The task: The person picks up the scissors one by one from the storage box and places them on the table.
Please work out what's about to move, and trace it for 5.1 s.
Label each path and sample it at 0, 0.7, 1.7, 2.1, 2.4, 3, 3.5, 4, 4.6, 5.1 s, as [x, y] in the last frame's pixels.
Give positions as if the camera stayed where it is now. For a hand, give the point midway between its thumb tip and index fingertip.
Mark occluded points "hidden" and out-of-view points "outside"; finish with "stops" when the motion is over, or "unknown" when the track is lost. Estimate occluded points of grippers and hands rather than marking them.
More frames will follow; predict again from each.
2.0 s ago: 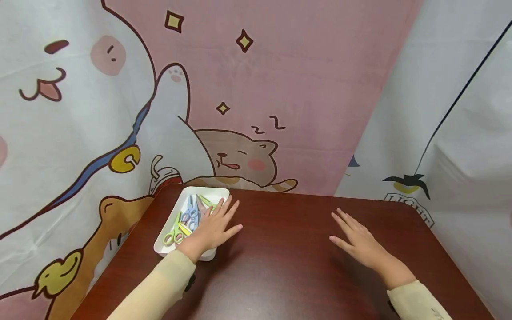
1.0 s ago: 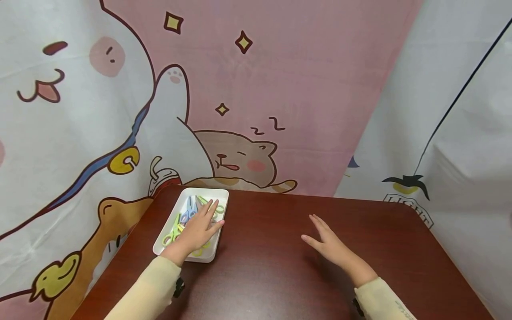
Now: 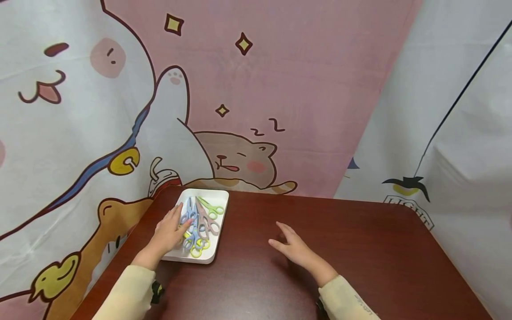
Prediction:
white plastic tray: [192, 225] [192, 225] [193, 225] [192, 225] [193, 225] [195, 225] [203, 227] [209, 228] [219, 229] [226, 230]
left hand: [191, 213] [173, 220] [168, 229] [168, 229] [167, 229] [169, 231] [178, 232] [184, 233] [194, 233] [201, 233]
right hand: [278, 232] [249, 235] [223, 237] [223, 235] [224, 236] [227, 237] [234, 240] [241, 240] [251, 242] [258, 243]

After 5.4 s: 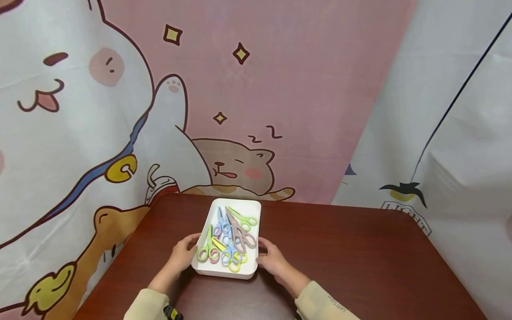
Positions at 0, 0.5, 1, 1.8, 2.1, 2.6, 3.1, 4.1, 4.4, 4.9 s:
white plastic tray: [229, 237] [238, 239] [249, 239] [261, 240] [266, 241] [273, 242] [280, 243] stops
left hand: [204, 241] [213, 242] [224, 243] [236, 244] [241, 245] [248, 245] [254, 247] [266, 248] [270, 256] [271, 257]
right hand: [261, 251] [271, 252] [282, 254] [296, 255] [301, 256] [309, 256] [316, 257] [317, 258] [318, 258] [316, 254]

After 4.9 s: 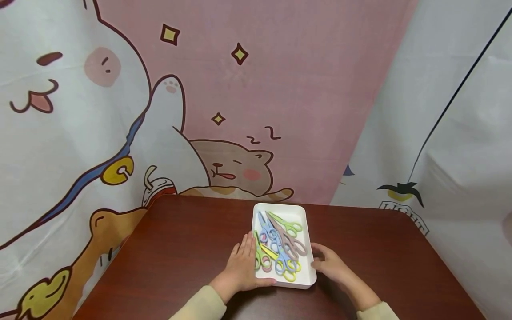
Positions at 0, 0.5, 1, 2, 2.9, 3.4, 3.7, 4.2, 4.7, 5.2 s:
large pink scissors: [286, 238] [286, 238] [286, 238] [282, 239] [283, 239] [281, 233] [281, 229] [285, 225] [292, 224] [303, 222]
right hand: [316, 255] [292, 238] [284, 241] [290, 247] [290, 251] [292, 246] [292, 240] [296, 236] [305, 234] [315, 233]

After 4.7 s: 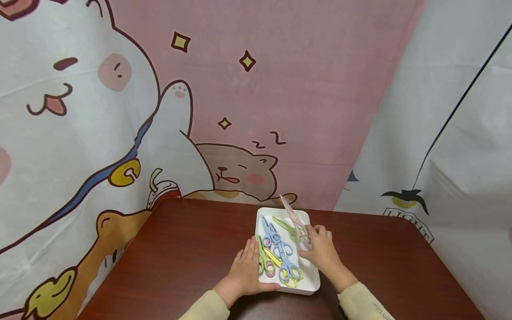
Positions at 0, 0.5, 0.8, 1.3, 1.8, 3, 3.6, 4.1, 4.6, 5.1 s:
large pink scissors: [299, 227] [310, 225] [316, 226] [324, 226] [329, 231] [333, 238] stops
right hand: [309, 239] [319, 238] [325, 239] [334, 239] [339, 242] [344, 250] stops

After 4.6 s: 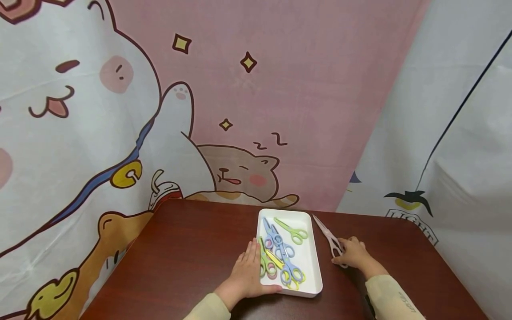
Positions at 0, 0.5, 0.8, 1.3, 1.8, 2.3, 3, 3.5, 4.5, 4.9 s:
blue scissors: [288, 264] [288, 264] [288, 264] [288, 264] [288, 264] [288, 264] [288, 264] [286, 262] [292, 256] [293, 251]
right hand: [342, 251] [342, 252] [341, 250] [335, 240] [321, 239] [303, 249] [290, 261] [288, 272] [300, 267] [300, 260]

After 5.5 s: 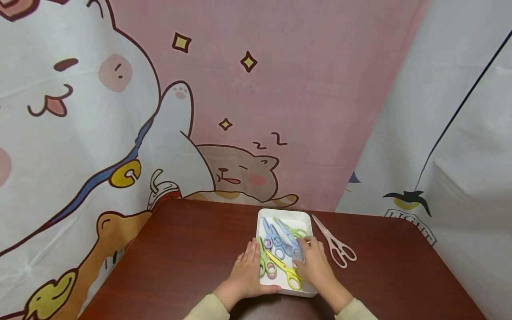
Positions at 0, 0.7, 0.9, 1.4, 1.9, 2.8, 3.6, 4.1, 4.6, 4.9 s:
blue scissors: [296, 246] [307, 238] [311, 238] [327, 238] [339, 239] [355, 238] [360, 239] [361, 243] stops
right hand: [301, 250] [314, 246] [318, 246] [333, 245] [345, 246] [364, 247] [370, 249] [371, 251] stops

